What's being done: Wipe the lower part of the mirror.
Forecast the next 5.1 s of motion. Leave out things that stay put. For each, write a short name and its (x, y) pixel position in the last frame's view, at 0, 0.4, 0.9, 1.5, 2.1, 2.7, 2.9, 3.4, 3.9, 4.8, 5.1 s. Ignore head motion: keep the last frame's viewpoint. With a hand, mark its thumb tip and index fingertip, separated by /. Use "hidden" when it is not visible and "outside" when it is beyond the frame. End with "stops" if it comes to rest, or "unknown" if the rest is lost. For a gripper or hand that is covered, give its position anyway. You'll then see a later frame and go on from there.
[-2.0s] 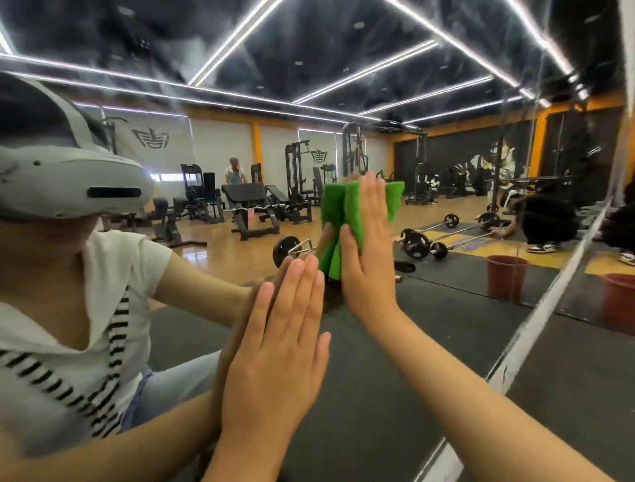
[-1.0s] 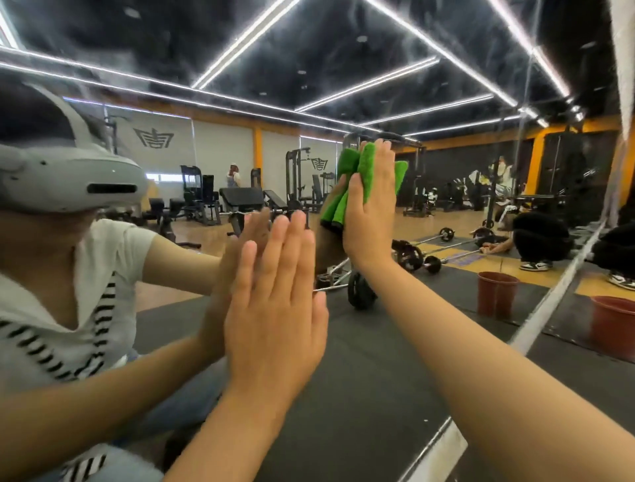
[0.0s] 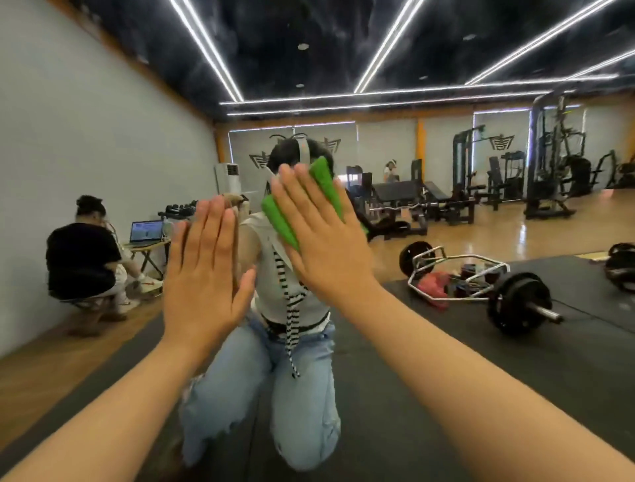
green cleaning cloth: (306, 204) (296, 258) (302, 306) (375, 287) (310, 337) (328, 330) (349, 338) (304, 343) (323, 253) (369, 135) (514, 91)
left hand: (251, 259)/(223, 204) (249, 258)/(222, 204) (242, 257)/(222, 203) (243, 257)/(222, 204) (240, 258)/(221, 202) (237, 277)/(210, 221) (228, 344)/(209, 291) (229, 344)/(211, 296) (286, 194)/(270, 128) (305, 196)/(284, 133) (374, 185)/(377, 110)
right hand: (285, 225)/(285, 176) (276, 276)/(269, 228) (284, 320)/(275, 279) (351, 295)/(367, 249) (293, 357)/(286, 314) (309, 351)/(296, 308) (340, 356)/(316, 320) (291, 362)/(269, 323) (311, 277)/(298, 232) (352, 148)/(353, 99) (488, 93)/(532, 44)

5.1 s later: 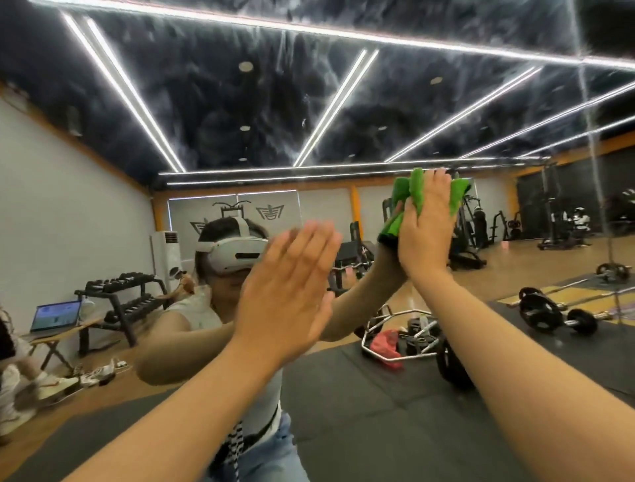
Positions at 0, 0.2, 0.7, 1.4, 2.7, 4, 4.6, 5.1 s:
green cleaning cloth: (430, 199) (380, 202) (450, 193) (477, 214) (484, 332) (502, 413) (473, 408) (472, 423)
left hand: (330, 283)/(327, 221) (343, 247)/(323, 196) (343, 250)/(323, 198) (346, 249)/(324, 195) (409, 314)/(398, 263) (417, 328)/(414, 282) (415, 335)/(416, 286) (417, 336)/(418, 289)
right hand: (412, 200)/(436, 167) (364, 215)/(365, 172) (441, 179)/(443, 150) (460, 210)/(478, 183) (474, 327)/(499, 300) (480, 410)/(509, 380) (461, 417)/(458, 381) (458, 436)/(454, 396)

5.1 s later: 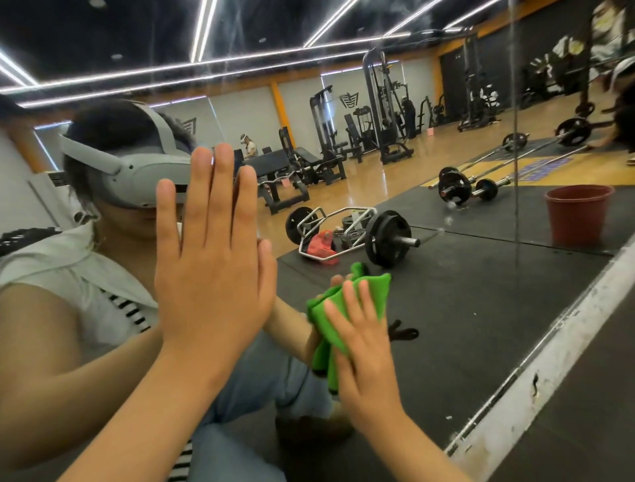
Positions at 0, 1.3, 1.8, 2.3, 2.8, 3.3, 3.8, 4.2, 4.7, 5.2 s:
green cleaning cloth: (351, 316) (456, 248) (436, 272) (461, 221) (463, 210) (444, 248) (450, 231) (443, 240) (449, 238) (434, 266)
left hand: (257, 229)/(238, 152) (367, 215)/(368, 149) (361, 215)/(365, 152) (362, 216)/(363, 151) (362, 213)/(361, 149) stops
right hand: (337, 333)/(330, 291) (440, 249)/(462, 215) (420, 276)/(433, 239) (448, 223)/(461, 189) (456, 205)/(458, 193) (441, 240)/(441, 234) (446, 212)/(452, 213) (450, 213)/(450, 202) (455, 204)/(457, 204) (446, 229)/(447, 230)

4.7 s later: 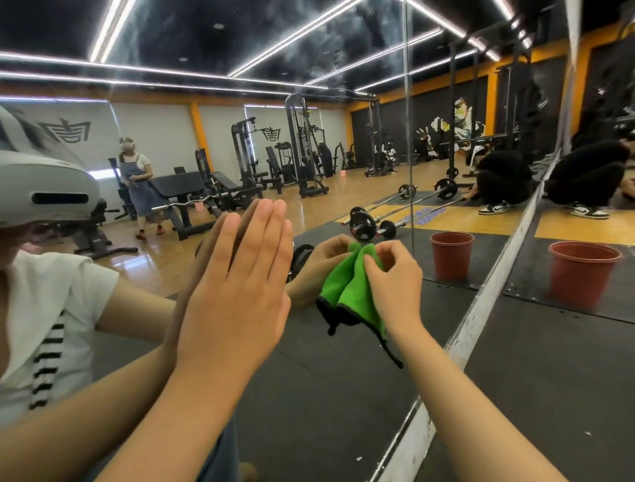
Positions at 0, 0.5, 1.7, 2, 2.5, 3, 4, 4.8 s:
green cleaning cloth: (361, 288) (348, 317) (354, 317) (356, 312) (363, 289) (372, 286) (337, 230) (325, 73)
left hand: (275, 267)/(275, 202) (279, 267)/(275, 201) (283, 268)/(276, 203) (283, 268)/(276, 203) (287, 268)/(280, 203) (286, 268)/(280, 203) (233, 235)/(214, 137) (167, 137)/(126, 13)
right hand: (366, 256)/(368, 256) (358, 279)/(360, 281) (358, 290)/(358, 289) (360, 286)/(359, 284) (369, 261)/(370, 261) (369, 259)/(384, 264) (324, 221)/(346, 190) (316, 55)/(331, 24)

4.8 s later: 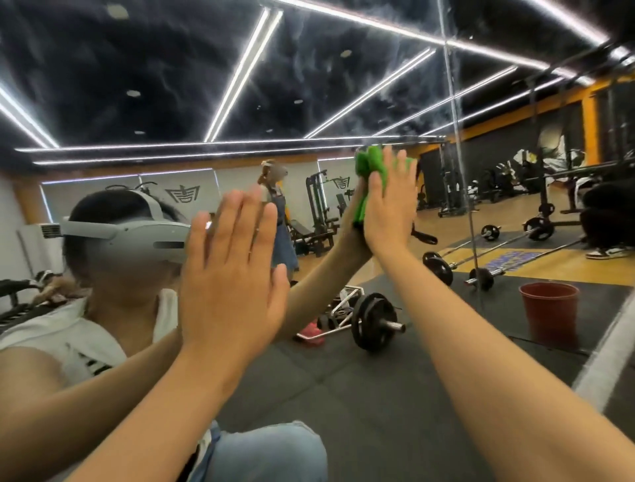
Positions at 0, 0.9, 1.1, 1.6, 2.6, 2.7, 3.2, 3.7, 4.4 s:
green cleaning cloth: (384, 181) (408, 186) (438, 171) (424, 236) (478, 298) (476, 313) (457, 361) (469, 347) (406, 357)
left hand: (280, 256)/(264, 192) (370, 218)/(359, 172) (372, 220)/(362, 171) (381, 239)/(364, 191) (377, 320)/(371, 273) (380, 319)/(372, 273) (380, 319)/(372, 273) (383, 319)/(375, 273) (380, 382)/(365, 332)
right hand: (377, 172)/(388, 147) (399, 190)/(399, 157) (441, 164)/(451, 141) (411, 237)/(416, 206) (472, 300)/(485, 273) (466, 316)/(479, 293) (440, 373)/(449, 341) (449, 356)/(464, 332) (390, 373)/(404, 339)

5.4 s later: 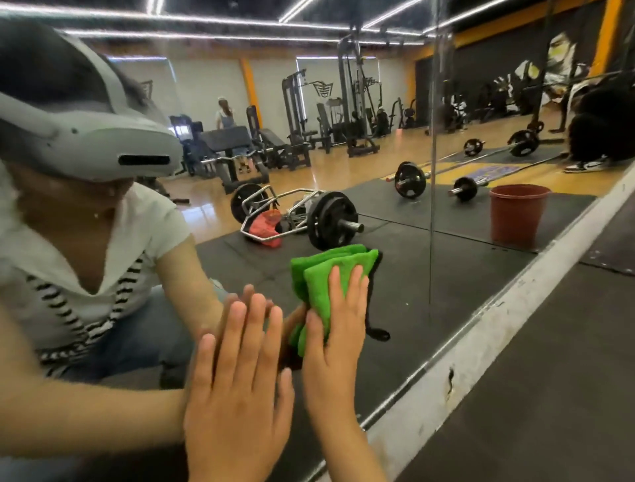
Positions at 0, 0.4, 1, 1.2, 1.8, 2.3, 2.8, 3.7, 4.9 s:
green cleaning cloth: (335, 290) (355, 265) (395, 272) (419, 298) (410, 243) (417, 238) (407, 274) (421, 322) (400, 365)
left hand: (276, 369)/(262, 300) (291, 379)/(297, 327) (296, 373)/(297, 324) (296, 371)/(292, 321) (310, 387)/(290, 320) (320, 393)/(302, 322) (306, 411)/(310, 343) (315, 414)/(310, 344) (310, 403)/(312, 346)
right hand: (314, 308)/(340, 264) (334, 287)/(354, 246) (377, 283)/(395, 248) (409, 301)/(428, 275) (400, 242)/(411, 210) (406, 247)/(421, 214) (377, 279)/(409, 248) (408, 330)/(431, 315) (388, 362)/(411, 352)

